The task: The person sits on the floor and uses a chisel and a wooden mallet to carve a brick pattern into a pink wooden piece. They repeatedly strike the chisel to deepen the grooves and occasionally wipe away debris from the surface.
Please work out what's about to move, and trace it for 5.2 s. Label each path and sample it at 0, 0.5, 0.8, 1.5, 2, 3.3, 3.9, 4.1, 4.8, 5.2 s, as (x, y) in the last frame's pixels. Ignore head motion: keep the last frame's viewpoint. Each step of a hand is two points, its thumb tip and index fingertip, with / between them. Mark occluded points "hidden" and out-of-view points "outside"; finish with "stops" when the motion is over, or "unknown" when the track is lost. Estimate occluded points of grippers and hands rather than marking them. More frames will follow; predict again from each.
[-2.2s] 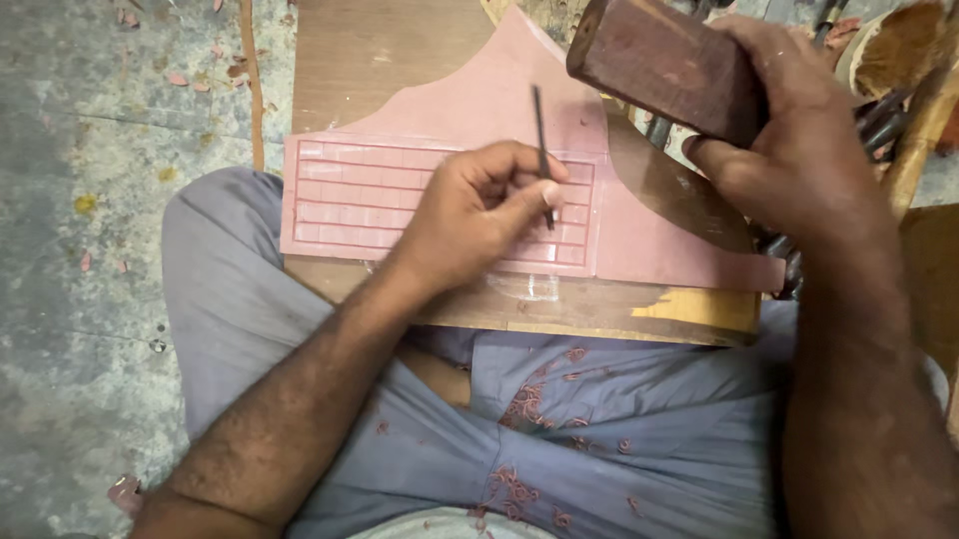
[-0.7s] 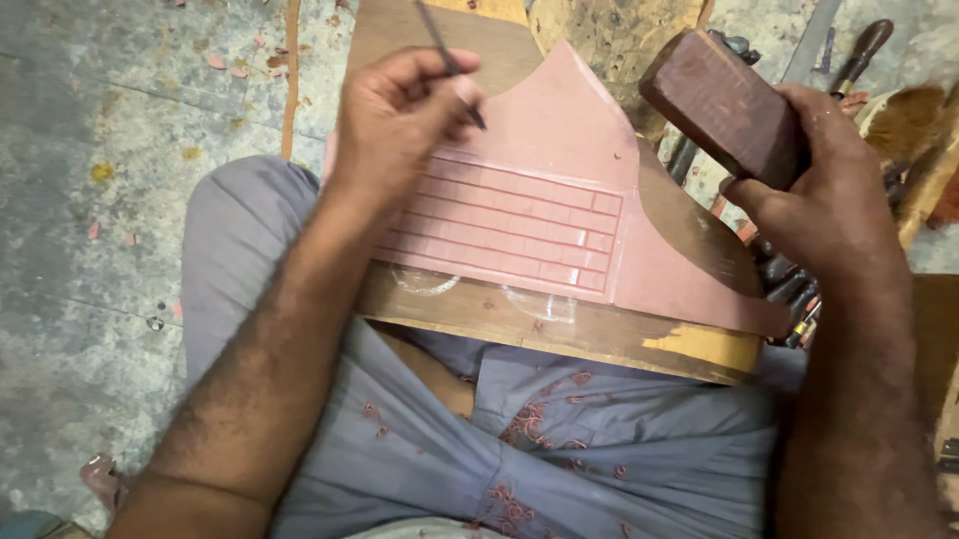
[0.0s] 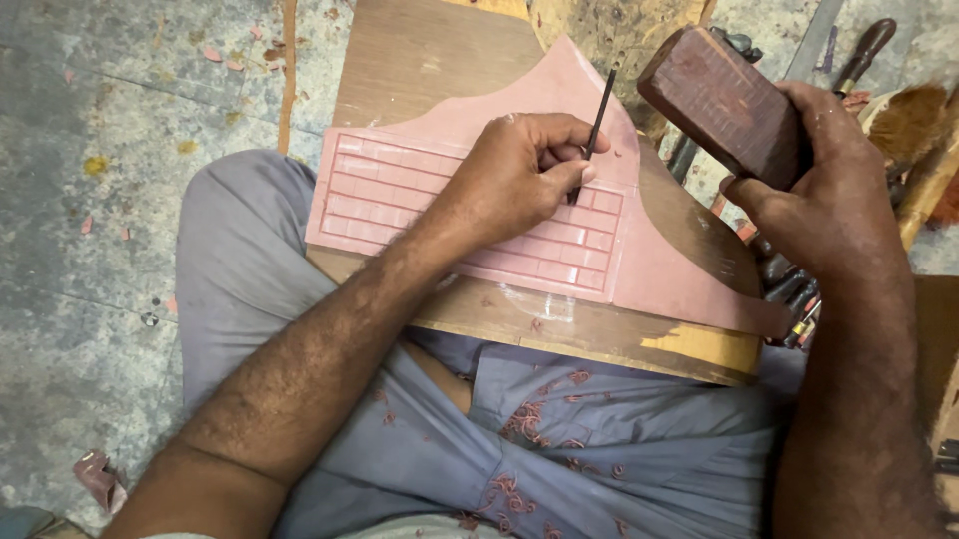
thin dark metal chisel: (592, 138) (595, 144) (596, 150) (592, 154) (590, 162) (586, 148) (593, 157) stops
dark brown wooden block mallet: (725, 108) (737, 96) (766, 82) (800, 89) (781, 95) (732, 90) (777, 92) (747, 86) (711, 92) (700, 100)
left hand: (587, 171)/(601, 151) (584, 178)/(602, 156) (587, 178)/(603, 159) (580, 186)/(597, 175) (586, 193)/(592, 183) (583, 180)/(593, 166) (581, 185)/(593, 174) (583, 182)/(595, 172) (584, 188)/(592, 187) (587, 197)/(587, 199)
right hand: (725, 182)/(770, 90) (730, 174)/(790, 77) (735, 147)/(809, 53) (741, 138)/(809, 35) (734, 149)/(795, 48) (722, 158)/(781, 66) (740, 154)/(806, 64) (737, 150)/(802, 58) (731, 165)/(775, 70) (725, 178)/(754, 71)

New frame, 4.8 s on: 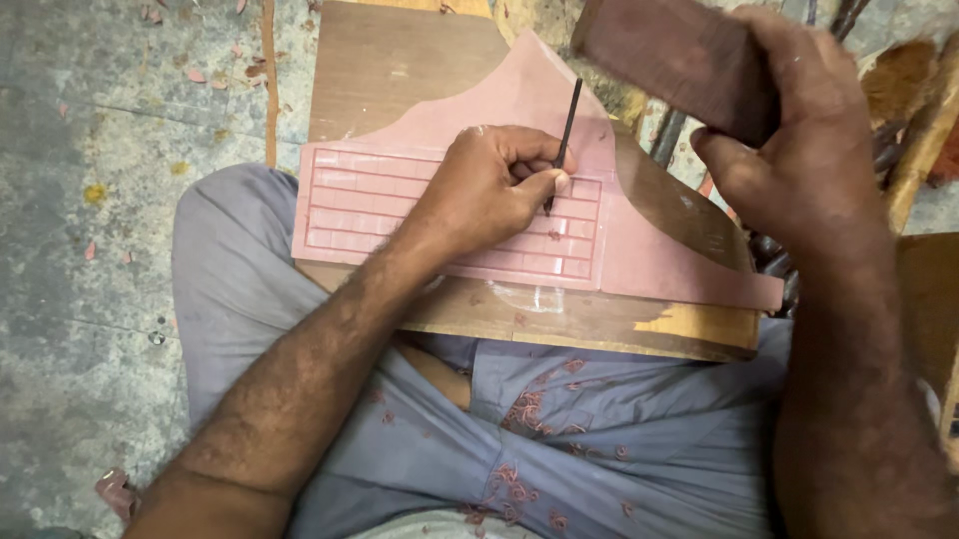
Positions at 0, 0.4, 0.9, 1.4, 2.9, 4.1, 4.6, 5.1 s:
thin dark metal chisel: (563, 147) (564, 147) (519, 159) hidden (552, 110) (553, 122) (550, 131) (549, 136)
dark brown wooden block mallet: (683, 63) (673, 73) (657, 92) (653, 90) (759, 25) (684, 42) (672, 48) (672, 52)
left hand: (561, 175)/(570, 173) (565, 184)/(565, 186) (510, 190)/(506, 194) (631, 422)/(630, 415) (544, 144)/(561, 119) (546, 152)/(557, 140) (548, 155)/(557, 145) (550, 161)/(557, 154)
right hand: (713, 137)/(747, 33) (708, 151)/(725, 36) (665, 165)/(699, 73) (654, 167)/(696, 77) (725, 105)/(778, 12) (705, 103)/outside (715, 113)/outside (711, 126)/(737, 14)

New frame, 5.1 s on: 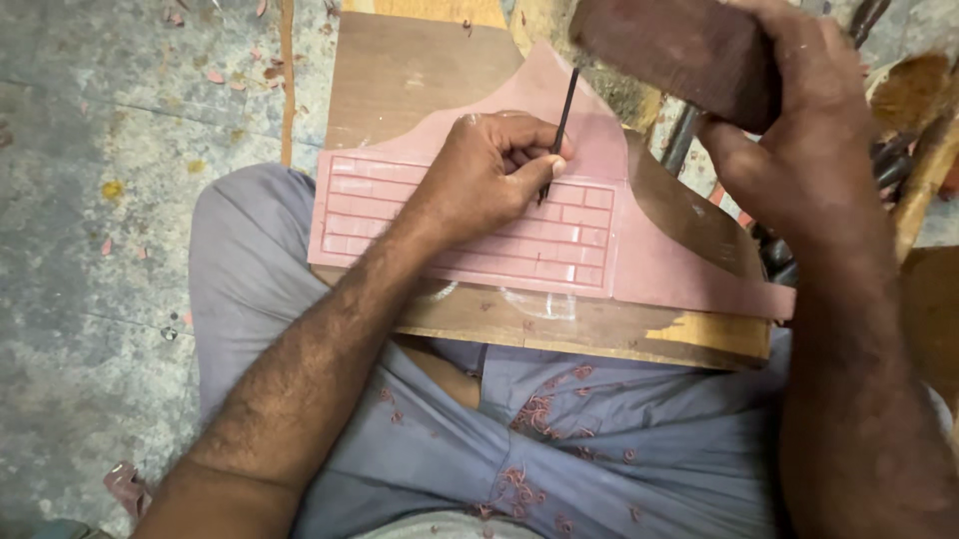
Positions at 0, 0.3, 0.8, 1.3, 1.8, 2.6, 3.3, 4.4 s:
thin dark metal chisel: (559, 136) (562, 136) (551, 110) (531, 126) (531, 237) (543, 242) (540, 239) (533, 114)
dark brown wooden block mallet: (682, 55) (694, 49) (692, 52) (719, 62) (643, 327) (614, 331) (622, 336) (762, 198)
left hand: (559, 161)/(567, 154) (561, 165)/(569, 157) (552, 143)/(560, 133) (543, 147)/(540, 147) (522, 252)/(549, 225) (530, 247)/(560, 220) (528, 237)/(554, 214) (547, 131)/(555, 97)
right hand: (719, 129)/(747, 18) (704, 119)/(745, 12) (699, 131)/(747, 27) (719, 134)/(778, 30) (672, 361)/(709, 284) (656, 361)/(676, 281) (660, 361)/(677, 274) (740, 262)/(804, 211)

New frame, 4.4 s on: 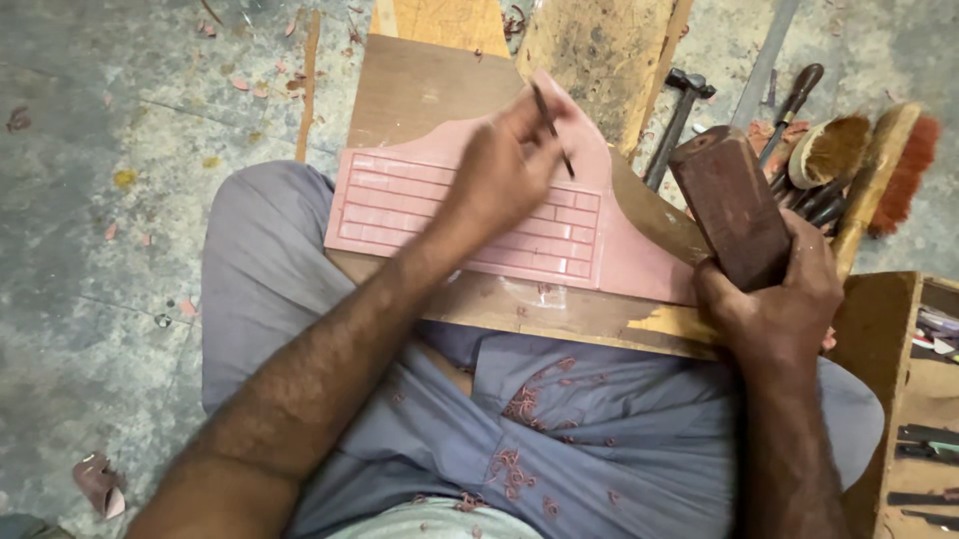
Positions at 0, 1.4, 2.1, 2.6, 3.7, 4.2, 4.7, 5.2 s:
thin dark metal chisel: (551, 129) (574, 175) (574, 182) (574, 184) (574, 197) (573, 181) stops
dark brown wooden block mallet: (734, 210) (722, 110) (719, 121) (718, 122) (668, 125) (686, 114) (695, 114) (704, 111)
left hand: (563, 143)/(570, 116) (580, 197)/(591, 177) (576, 203)/(590, 188) (576, 204)/(585, 196) (577, 212)/(586, 205) (572, 201)/(583, 189) (577, 200)/(586, 186) (580, 200)/(586, 194)
right hand: (717, 264)/(767, 221) (708, 160)/(740, 92) (679, 157)/(725, 80) (686, 166)/(732, 79) (696, 179)/(716, 93) (700, 174)/(729, 107) (695, 168)/(736, 96) (692, 165)/(725, 82)

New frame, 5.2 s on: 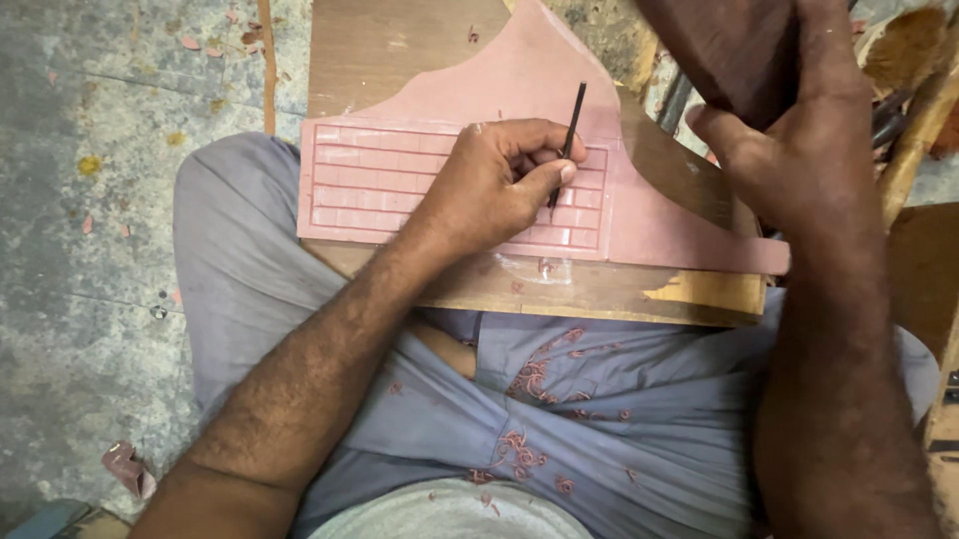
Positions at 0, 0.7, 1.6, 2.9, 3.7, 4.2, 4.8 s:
thin dark metal chisel: (566, 145) (566, 151) (564, 169) (620, 313) (607, 248) (526, 141) (554, 124)
dark brown wooden block mallet: (727, 48) (728, 53) (661, 79) (661, 75) (662, 70) stops
left hand: (572, 171)/(580, 163) (572, 176)/(580, 163) (569, 190)/(576, 180) (634, 332)/(630, 316) (594, 263)/(601, 270) (533, 164)/(544, 152) (561, 149)/(571, 127)
right hand: (710, 119)/(756, 5) (704, 113)/outside (709, 127)/(722, 22) (672, 153)/(709, 54) stops

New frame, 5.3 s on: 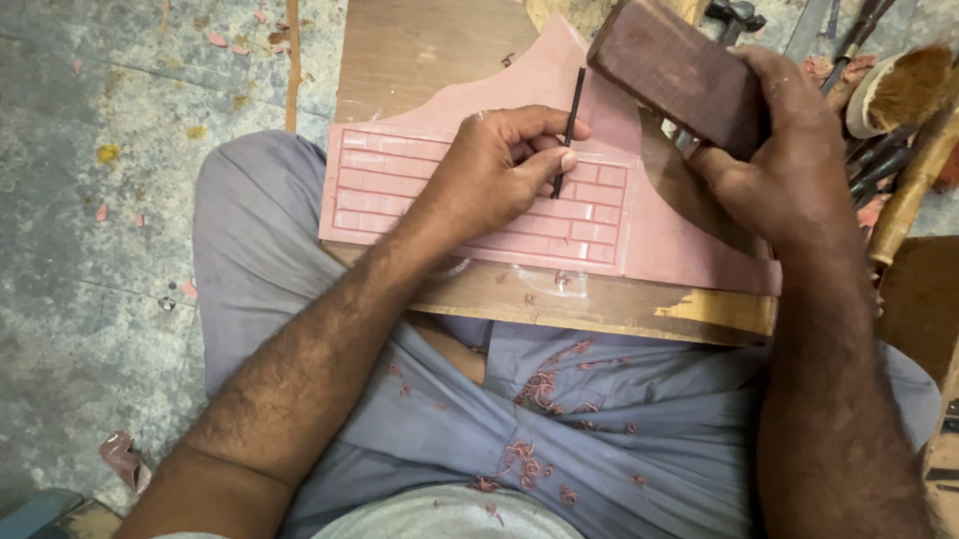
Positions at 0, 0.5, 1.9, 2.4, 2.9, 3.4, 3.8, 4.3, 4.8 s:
thin dark metal chisel: (568, 133) (576, 140) (570, 154) (569, 160) (565, 139) (568, 148) (569, 157) (539, 161) (550, 251)
dark brown wooden block mallet: (682, 78) (744, 58) (680, 72) (694, 65) (712, 56) (693, 53) (688, 63) (756, 71) (633, 400)
left hand: (573, 158)/(587, 134) (575, 167)/(588, 152) (575, 172)/(582, 168) (574, 181)/(580, 179) (570, 166)/(578, 156) (572, 173)/(575, 171) (573, 183)/(576, 178) (554, 180)/(552, 175) (533, 265)/(568, 236)
right hand: (694, 150)/(737, 57) (730, 120)/(793, 20) (723, 133)/(749, 29) (728, 143)/(762, 36) (727, 128)/(772, 35) (724, 125)/(758, 16) (722, 136)/(753, 31) (762, 153)/(825, 70) (662, 385)/(696, 319)

